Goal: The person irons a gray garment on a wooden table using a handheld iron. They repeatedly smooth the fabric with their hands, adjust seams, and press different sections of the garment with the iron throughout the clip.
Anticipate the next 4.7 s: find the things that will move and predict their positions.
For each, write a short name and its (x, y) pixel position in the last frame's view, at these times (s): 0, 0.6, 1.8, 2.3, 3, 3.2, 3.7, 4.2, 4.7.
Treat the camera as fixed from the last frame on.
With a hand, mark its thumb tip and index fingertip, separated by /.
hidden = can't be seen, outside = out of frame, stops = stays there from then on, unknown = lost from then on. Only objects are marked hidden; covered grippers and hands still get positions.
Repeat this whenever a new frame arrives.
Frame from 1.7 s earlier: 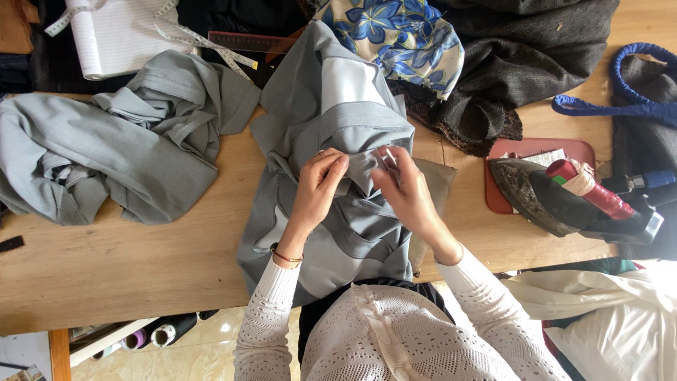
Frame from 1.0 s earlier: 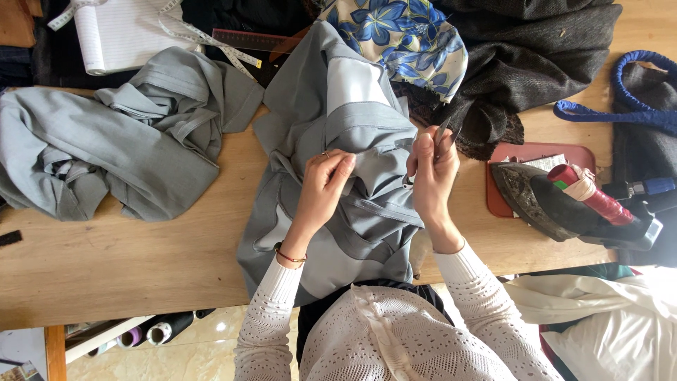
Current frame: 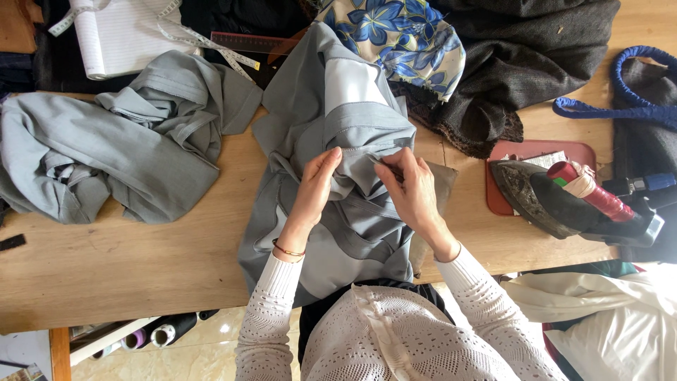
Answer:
gray garment with white panels: (336, 169) (337, 170) (322, 170) (324, 168) (322, 165) (322, 166) (324, 164) (326, 164) (326, 158)
small metal thread snips: (395, 170) hidden (428, 204) (381, 173) (454, 84) (439, 68) (427, 68) (322, 163) (360, 143)
left hand: (335, 155)/(349, 165) (339, 154)/(350, 132) (174, 235)/(187, 244) (281, 153)/(255, 154) (257, 211)/(249, 182) (218, 154)/(217, 153) (193, 144)/(194, 146) (288, 155)/(296, 139) (314, 170)/(298, 154)
right hand: (377, 168)/(390, 164) (380, 156)/(387, 149) (418, 225)/(419, 211) (377, 200)/(385, 154) (445, 84)/(442, 91) (431, 59)/(434, 71) (425, 68)/(423, 64) (332, 166)/(339, 154) (360, 145)/(363, 152)

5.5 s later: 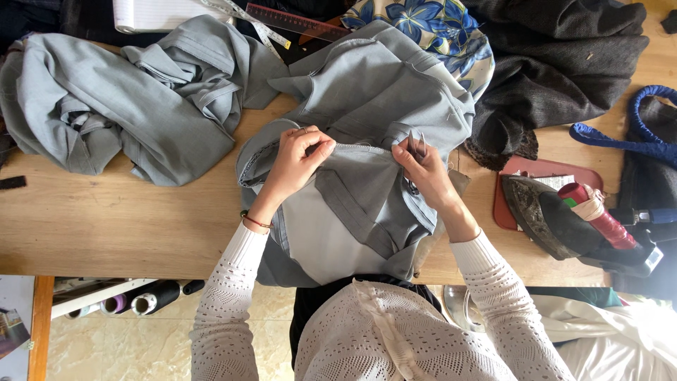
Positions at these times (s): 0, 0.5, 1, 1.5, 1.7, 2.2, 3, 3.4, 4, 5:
gray garment with white panels: (354, 153) (348, 151) (334, 147) (327, 157) (333, 148) (345, 161) (363, 186) (370, 188) (375, 184) (368, 188)
small metal thread snips: (417, 146) (503, 95) (538, 95) (549, 110) stops
left hand: (334, 144)/(334, 153) (349, 181)/(343, 152) (334, 202)/(330, 199) (349, 266)/(347, 258) (335, 165)/(331, 144) (309, 137)/(303, 137) (385, 201)/(379, 169) (373, 198)/(370, 153) (262, 169)/(285, 122) (392, 208)/(373, 173)
right hand: (395, 146)/(397, 159) (487, 95)/(504, 94) (540, 98)/(539, 88) (385, 168)/(405, 145) (370, 178)/(374, 174) (442, 157)/(423, 160) (441, 175)/(459, 161) (486, 189)/(491, 183) (393, 224)/(388, 200) (387, 218)/(386, 188)

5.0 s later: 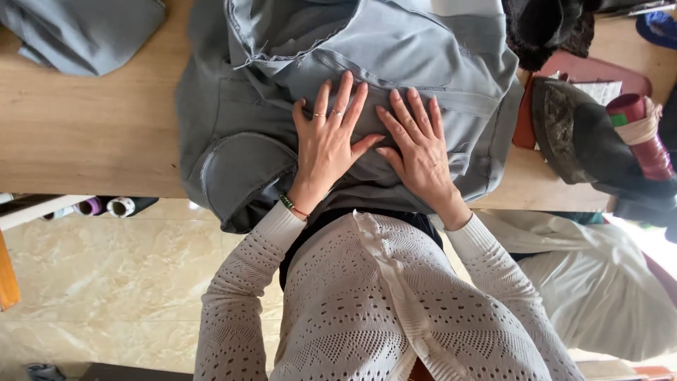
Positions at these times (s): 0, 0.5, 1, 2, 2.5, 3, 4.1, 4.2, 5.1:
gray garment with white panels: (354, 106) (355, 100) (360, 101) (335, 104) (325, 109) (327, 110) (336, 114) (334, 113) (336, 104)
steam iron with red handle: (605, 143) (605, 143) (620, 137) (441, 133) (411, 127) (405, 115) (433, 106) (429, 105) (430, 124)
left hand: (384, 134)/(363, 83) (376, 105)/(345, 53) (388, 137)/(382, 78) (363, 135)/(340, 79) (319, 92)/(312, 63) (302, 84)/(297, 56) (388, 194)/(398, 190) (401, 201)/(404, 204) (335, 140)/(320, 103)
right hand: (377, 150)/(379, 107) (427, 151)/(431, 115) (625, 127)/(635, 98) (419, 129)/(445, 94) (398, 119)/(432, 94) (379, 109)/(410, 83) (390, 99)/(430, 70) (387, 97)/(425, 64) (405, 123)/(435, 75)

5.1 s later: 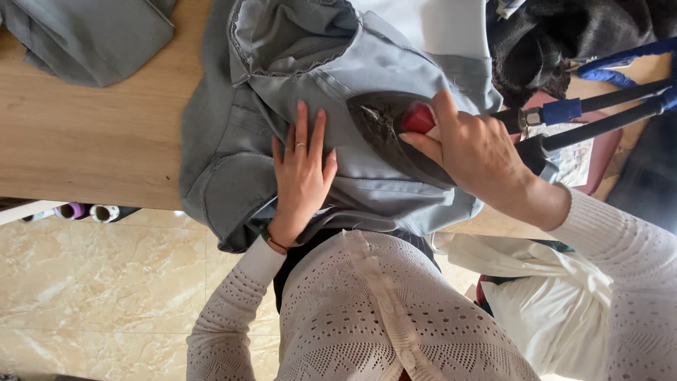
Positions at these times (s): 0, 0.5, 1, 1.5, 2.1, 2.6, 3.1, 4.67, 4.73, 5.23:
gray garment with white panels: (338, 116) (336, 122) (347, 127) (362, 116) (344, 122) (353, 119) (353, 119) (364, 104) (365, 103) (367, 99)
steam iron with red handle: (439, 138) (403, 124) (421, 122) (488, 187) (414, 113) (418, 109) (458, 131) outside stops
left hand: (334, 151)/(322, 115) (293, 79)/(295, 56) (278, 67)/(289, 50) (293, 102)/(299, 93) (292, 117)/(293, 106) (326, 129)/(322, 127) (329, 147)/(337, 137) (224, 87)/(221, 87) (217, 82)/(216, 84) (204, 45)/(203, 45)
right hand: (405, 139)/(435, 95) (355, 112)/(393, 79) (353, 134)/(392, 108) (435, 192)/(445, 169) (360, 108)/(394, 80) (358, 108)/(395, 74) (390, 141)/(412, 110) (459, 73)/(464, 76) (468, 67)/(473, 72) (474, 58)/(480, 61)

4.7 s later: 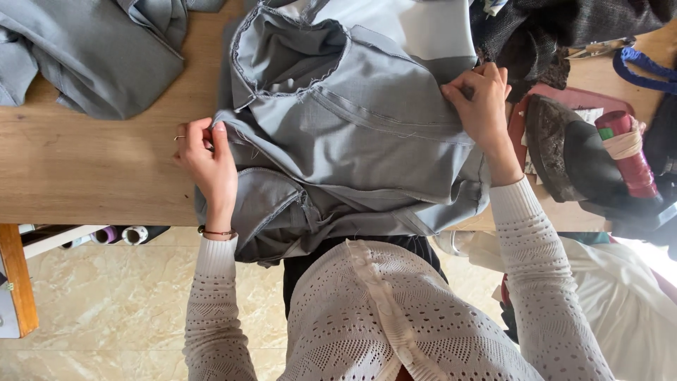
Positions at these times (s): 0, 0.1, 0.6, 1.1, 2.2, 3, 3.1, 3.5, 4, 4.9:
gray garment with white panels: (349, 127) (348, 126) (347, 124) (378, 111) (371, 90) (363, 86) (361, 85) (361, 85) (371, 101) (362, 127)
left hand: (217, 125)/(215, 125) (210, 122)/(209, 124) (190, 94)/(190, 94) unknown
right hand: (444, 85)/(450, 87) (451, 79)/(457, 83) (456, 70)/(462, 73) (499, 10)/outside (388, 147)/(389, 114) (359, 102)/(367, 96) (355, 105)/(366, 100) (354, 96)/(365, 91) (393, 95)/(387, 80) (380, 125)/(380, 83)

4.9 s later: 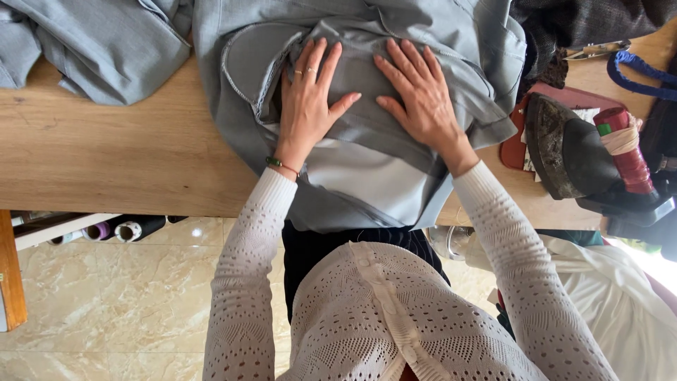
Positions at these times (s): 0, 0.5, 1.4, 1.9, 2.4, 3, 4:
steam iron with red handle: (598, 157) (598, 157) (528, 140) (416, 97) (373, 87) (369, 82) (379, 85)
left hand: (359, 92)/(338, 46) (377, 114)/(353, 65) (379, 151)/(362, 86) (340, 127)/(313, 89) (279, 109)/(283, 107) (268, 105)/(276, 99) (274, 118)/(281, 107)
right hand: (377, 99)/(378, 58) (493, 122)/(515, 88) (515, 124)/(543, 103) (388, 90)/(422, 65) (332, 75)/(369, 51) (326, 72)/(363, 48) (335, 77)/(373, 51)

